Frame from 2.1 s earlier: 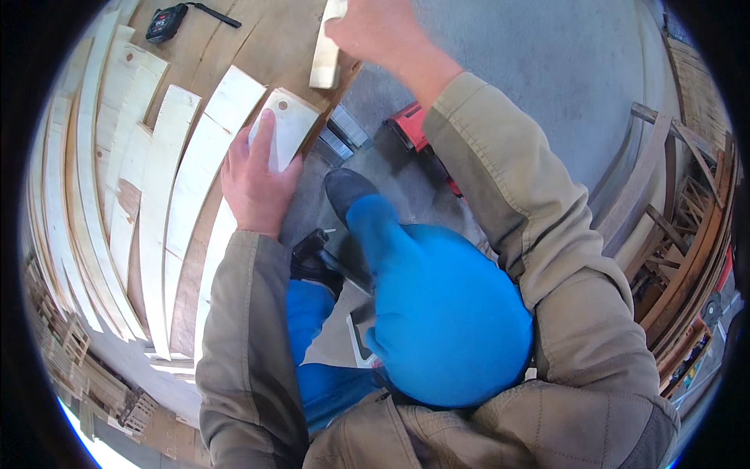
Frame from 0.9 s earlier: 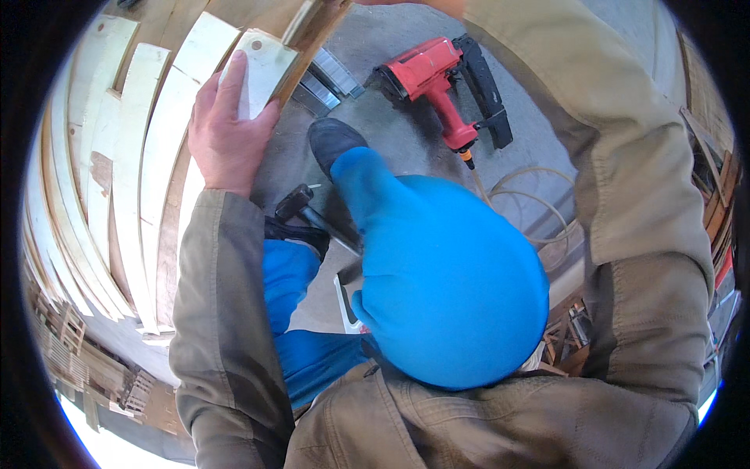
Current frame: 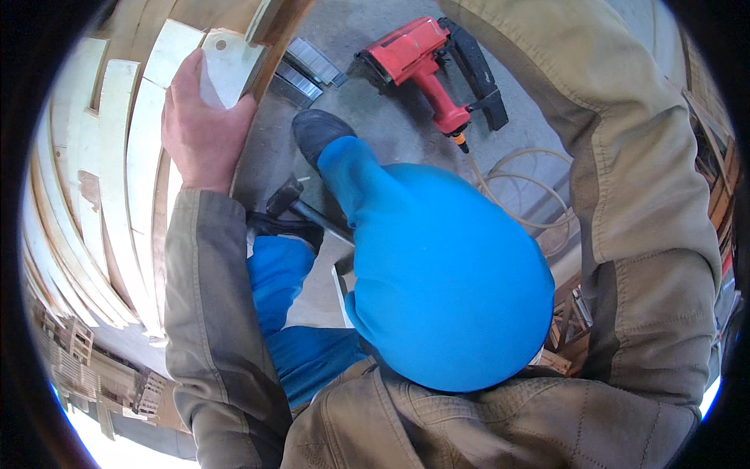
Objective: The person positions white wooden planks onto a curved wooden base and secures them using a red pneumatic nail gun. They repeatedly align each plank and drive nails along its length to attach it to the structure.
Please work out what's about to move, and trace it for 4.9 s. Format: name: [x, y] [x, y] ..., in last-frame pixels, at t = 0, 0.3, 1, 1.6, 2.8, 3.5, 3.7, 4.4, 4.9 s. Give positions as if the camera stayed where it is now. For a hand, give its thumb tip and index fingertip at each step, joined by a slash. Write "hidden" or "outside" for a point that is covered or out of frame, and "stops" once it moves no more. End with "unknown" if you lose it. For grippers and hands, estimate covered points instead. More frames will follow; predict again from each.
short wooden block: [264, 19] [266, 14] [263, 16] [264, 16] [267, 16] [269, 15] [265, 16] [263, 13] outside
left hand: [241, 91]/[201, 49] [244, 91]/[196, 53] [238, 91]/[193, 51] [241, 91]/[197, 53] [250, 86]/[203, 46] [258, 81]/[225, 49] [258, 83]/[227, 47] [253, 97]/[233, 46] [253, 97]/[233, 45]

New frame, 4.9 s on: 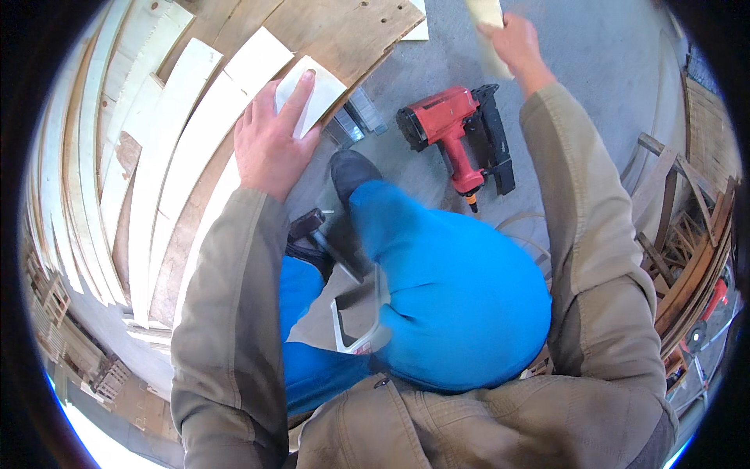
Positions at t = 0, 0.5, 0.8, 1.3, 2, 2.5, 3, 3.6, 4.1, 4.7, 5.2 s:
short wooden block: [489, 26] [449, 32] stops
stack of curved white planks: [223, 197] [222, 199] [220, 203] [227, 195] [225, 182] [225, 178] [223, 175] [223, 174] [223, 175] [222, 187] [223, 188]
left hand: [314, 126]/[313, 74] [314, 128]/[316, 75] [316, 125]/[317, 73] [315, 120]/[317, 71] [313, 116]/[314, 64] [312, 120]/[310, 67] [306, 119]/[302, 69] [306, 118]/[303, 68] [300, 116]/[301, 71] [307, 118]/[309, 75] [309, 118]/[315, 74]
right hand: [479, 28]/[487, 22] [472, 39]/[488, 45] [386, 34]/[405, 20] [324, 97]/[355, 79] [390, 72]/[402, 66] [329, 100]/[325, 93] [312, 107]/[314, 91] [308, 115]/[308, 97] [303, 123]/[307, 103] [298, 127]/[315, 114] [304, 129]/[314, 113]

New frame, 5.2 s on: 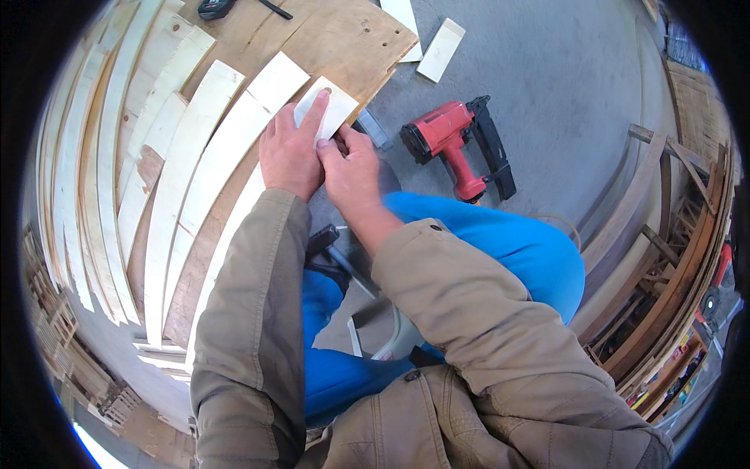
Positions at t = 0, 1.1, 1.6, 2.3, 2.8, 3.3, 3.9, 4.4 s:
red pneumatic nail gun: [451, 138] [451, 138] [451, 138] [451, 138] [451, 138] [451, 138] [454, 135] [471, 119]
stack of curved white planks: [246, 199] [246, 214] [249, 199] [248, 201] [247, 201] [252, 196] [245, 214] [246, 220]
left hand: [324, 134]/[328, 94] [333, 139]/[332, 95] [332, 140]/[330, 98] [328, 147]/[327, 105] [328, 150]/[327, 98] [326, 138]/[327, 90] [333, 139]/[322, 90] [335, 139]/[308, 92]
right hand: [320, 144]/[327, 131] [338, 134]/[342, 133] [335, 127]/[345, 129] [329, 131]/[346, 136] [396, 70]/[400, 81] [496, 122]/[507, 103] [453, 161]/[473, 148] [483, 151]/[496, 134]

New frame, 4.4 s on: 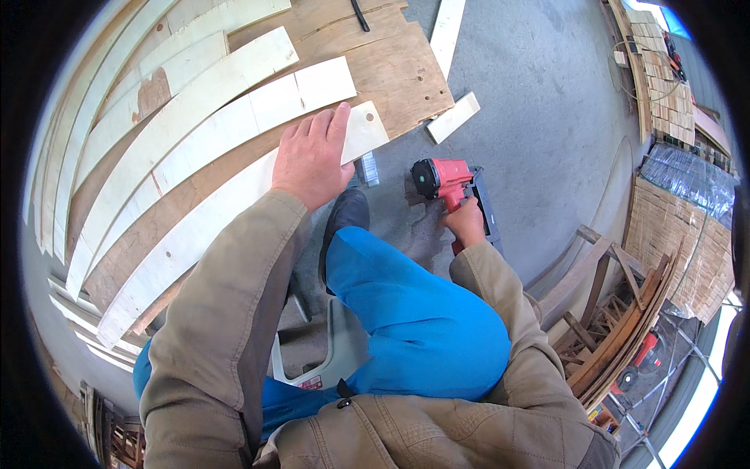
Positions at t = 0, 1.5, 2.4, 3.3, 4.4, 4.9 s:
red pneumatic nail gun: [452, 185] [412, 152] [405, 145] [431, 157] [445, 163] [455, 180]
stack of curved white planks: [229, 202] [218, 215] [218, 215] [216, 216] [215, 216] [209, 222]
left hand: [345, 160]/[346, 106] [352, 159]/[346, 110] [356, 156]/[347, 103] [355, 152]/[342, 101] [359, 152]/[343, 104] [362, 154]/[345, 105]
right hand: [451, 215]/[466, 204] [440, 215]/[437, 210] [437, 210]/[427, 197] [461, 216]/[449, 195] [463, 225]/[452, 197] [452, 228]/[461, 189]

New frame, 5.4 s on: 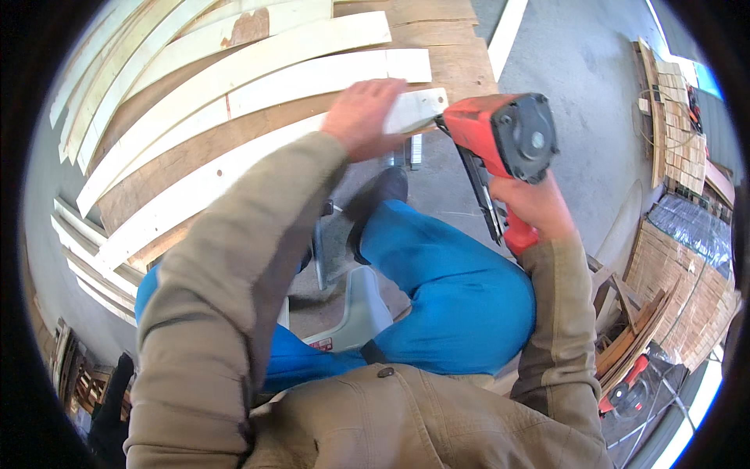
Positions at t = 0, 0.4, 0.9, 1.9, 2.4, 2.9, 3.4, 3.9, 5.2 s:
red pneumatic nail gun: [498, 143] [512, 153] [522, 228] [515, 217] [514, 219] [516, 218] [517, 219] [485, 201] [453, 203]
stack of curved white planks: [252, 156] [283, 147] [251, 158] [247, 158] [247, 157] [248, 157] [248, 156] [248, 156] [273, 142]
left hand: [395, 132]/[397, 80] [220, 132]/[211, 88] [255, 184]/[241, 128] [241, 173]/[237, 145] [244, 176]/[239, 140] [244, 173]/[239, 135] [241, 175]/[239, 134] [239, 180]/[236, 136] [223, 186]/[228, 139]
right hand: [497, 183]/[491, 165] [502, 182]/[500, 170] [519, 245]/[523, 230] [519, 247]/[520, 228] [519, 247]/[520, 230] [520, 246]/[523, 229] [519, 246]/[520, 232] [485, 223]/[490, 212] [446, 218]/[472, 198]

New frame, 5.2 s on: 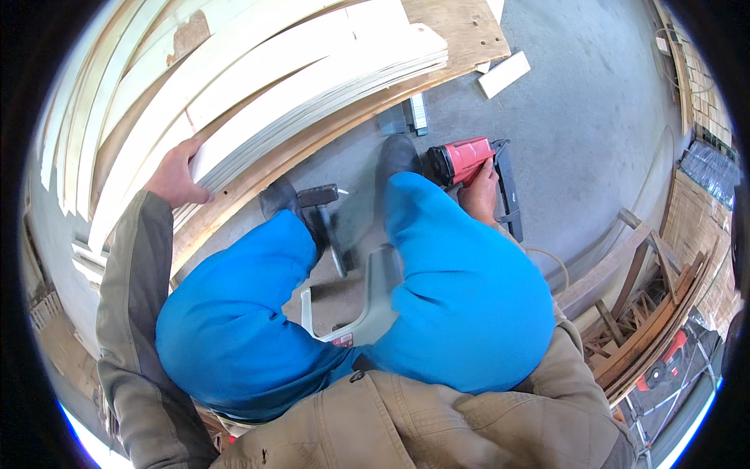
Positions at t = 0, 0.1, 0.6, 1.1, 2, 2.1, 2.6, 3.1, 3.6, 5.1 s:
stack of curved white planks: [246, 143] [245, 141] [241, 137] [239, 147] [247, 146] [244, 142] [242, 142] [242, 139] [242, 139] [223, 166]
left hand: [210, 199]/[206, 149] [209, 201]/[204, 152] [212, 199]/[203, 149] [220, 191]/[214, 150] [229, 185]/[211, 149] [228, 182]/[210, 148] [233, 176]/[212, 141] [237, 171]/[216, 138] [236, 169]/[218, 140] [227, 187]/[197, 145]
right hand: [467, 183]/[493, 157] [465, 180]/[495, 158] [468, 180]/[490, 162] [440, 88]/[424, 26] [350, 150]/[364, 133] [351, 151]/[364, 135] [347, 154]/[356, 139] [354, 157]/[366, 142] [361, 161]/[370, 149] [301, 118]/[268, 95]

